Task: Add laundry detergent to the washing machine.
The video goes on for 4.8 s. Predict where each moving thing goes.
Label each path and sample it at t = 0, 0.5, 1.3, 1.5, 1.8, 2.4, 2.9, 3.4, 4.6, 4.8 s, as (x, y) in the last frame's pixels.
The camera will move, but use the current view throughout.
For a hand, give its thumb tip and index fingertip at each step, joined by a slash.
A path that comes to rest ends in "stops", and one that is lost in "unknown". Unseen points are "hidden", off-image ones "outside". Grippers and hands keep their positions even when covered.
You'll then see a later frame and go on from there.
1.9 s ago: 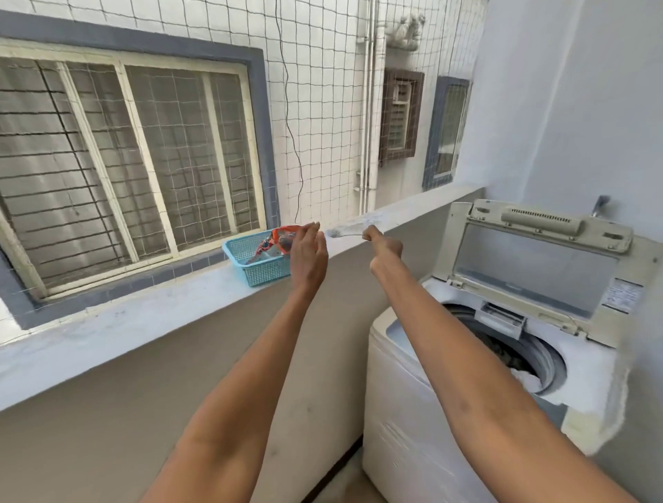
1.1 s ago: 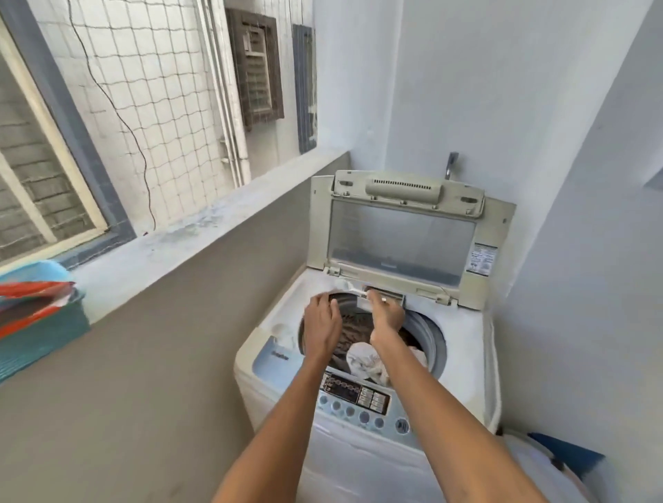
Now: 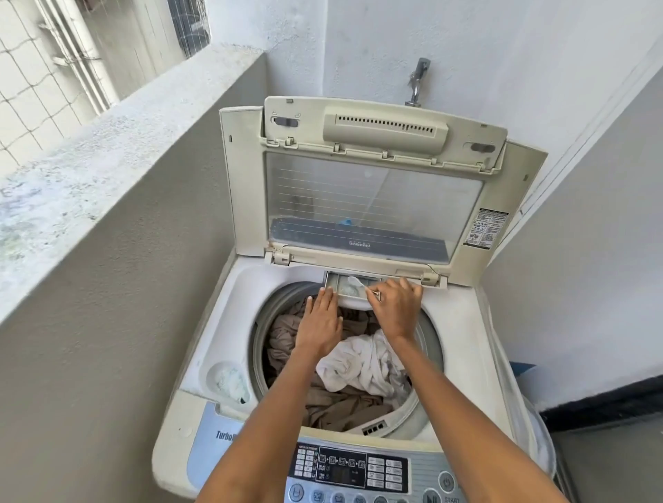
white plastic spoon: (363, 287) (349, 289) hidden hidden hidden hidden hidden hidden hidden hidden
detergent dispenser drawer: (350, 290) (350, 290) (350, 290) (350, 290) (350, 290) (350, 290) (350, 290) (350, 290) (362, 282) (363, 280)
left hand: (339, 313)/(332, 288) (309, 307)/(293, 281) unknown
right hand: (367, 293)/(373, 297) (369, 295)/(375, 310) unknown

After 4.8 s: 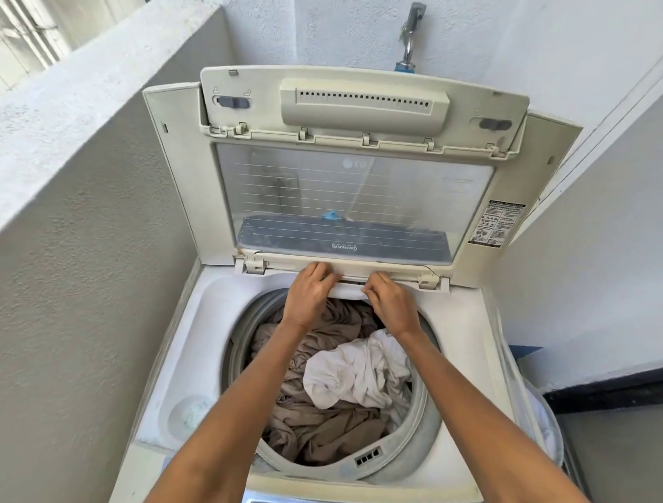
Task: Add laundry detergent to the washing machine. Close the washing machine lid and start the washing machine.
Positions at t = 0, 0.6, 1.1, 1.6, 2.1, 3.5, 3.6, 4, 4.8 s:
detergent dispenser drawer: (351, 286) (348, 286) (346, 289) (337, 297) (337, 297) hidden hidden hidden hidden
folding washing machine lid with window: (353, 187) (353, 187) (353, 187) (351, 192) (355, 210) (333, 371) (333, 374) (334, 381) (331, 403)
left hand: (327, 285)/(334, 277) (326, 293)/(334, 280) (341, 314)/(336, 288) (354, 53)/(343, 44) (363, 89)/(346, 102) (317, 464)/(317, 451) (317, 463)/(315, 452) (316, 463)/(316, 447) outside/(391, 498)
right hand: (366, 288)/(371, 292) (359, 296)/(360, 285) (351, 298)/(356, 284) (387, 17)/(385, 13) (372, 90)/(403, 123) (343, 463)/(364, 474) (344, 461)/(363, 474) (348, 459)/(355, 450) outside

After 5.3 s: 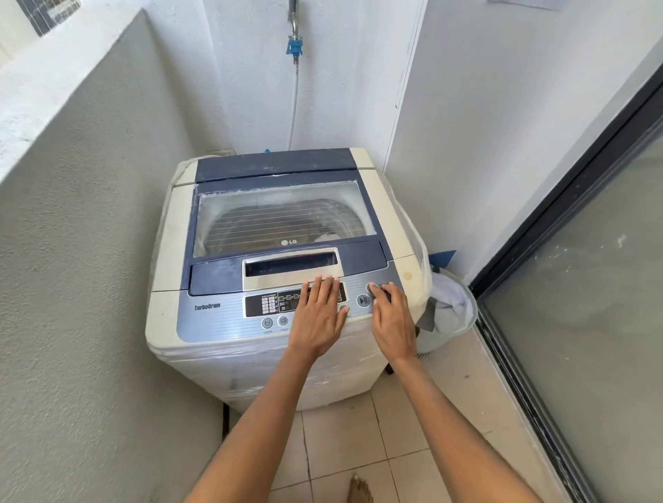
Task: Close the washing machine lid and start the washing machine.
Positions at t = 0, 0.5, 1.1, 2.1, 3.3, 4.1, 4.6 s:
left hand: (347, 304)/(334, 277) (350, 307)/(334, 276) (351, 309)/(334, 276) (290, 350)/(280, 329) (338, 337)/(330, 317) (318, 351)/(313, 328) (321, 349)/(312, 323)
right hand: (377, 301)/(373, 288) (385, 308)/(375, 289) (381, 310)/(373, 293) (302, 346)/(299, 327) (357, 321)/(362, 307) (356, 321)/(367, 304) (374, 323)/(368, 305)

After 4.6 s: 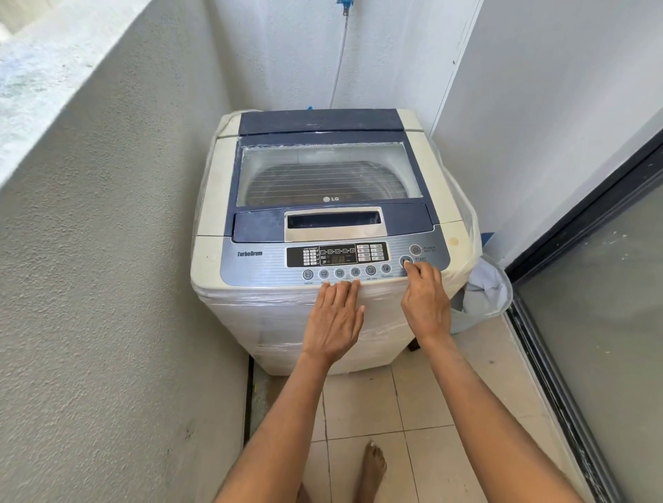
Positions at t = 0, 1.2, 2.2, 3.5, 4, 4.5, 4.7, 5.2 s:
left hand: (361, 305)/(352, 279) (301, 188)/(336, 213) (300, 196)/(338, 219) (312, 196)/(337, 219) (311, 199)/(337, 220) stops
right hand: (416, 285)/(410, 267) (359, 194)/(340, 220) (349, 209)/(331, 225) (347, 203)/(329, 225) (346, 207)/(329, 225) stops

